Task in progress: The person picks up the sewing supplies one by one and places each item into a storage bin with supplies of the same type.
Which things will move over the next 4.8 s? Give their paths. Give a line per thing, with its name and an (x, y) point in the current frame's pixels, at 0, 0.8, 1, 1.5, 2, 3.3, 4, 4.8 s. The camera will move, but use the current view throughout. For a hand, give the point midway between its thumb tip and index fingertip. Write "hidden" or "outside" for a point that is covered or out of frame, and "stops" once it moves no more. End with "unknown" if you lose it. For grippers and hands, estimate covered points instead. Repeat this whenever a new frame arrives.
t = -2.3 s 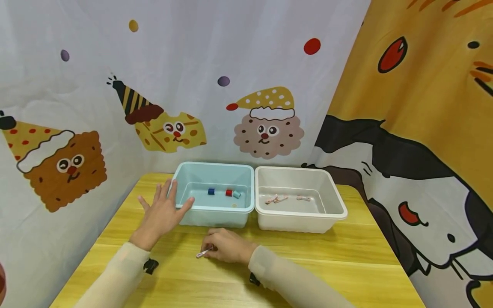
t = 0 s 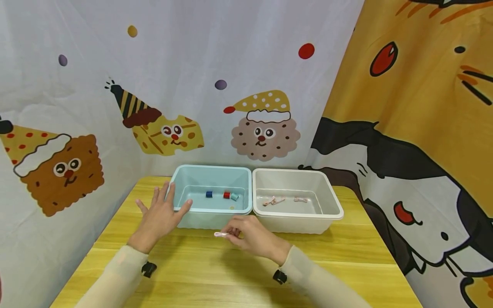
small pink sewing clip: (221, 234) (245, 220) (250, 216) (259, 208) (268, 199) (285, 186) (293, 179) hidden
right hand: (224, 237) (236, 221) (241, 218) (251, 211) (262, 201) (284, 187) (292, 182) (295, 177)

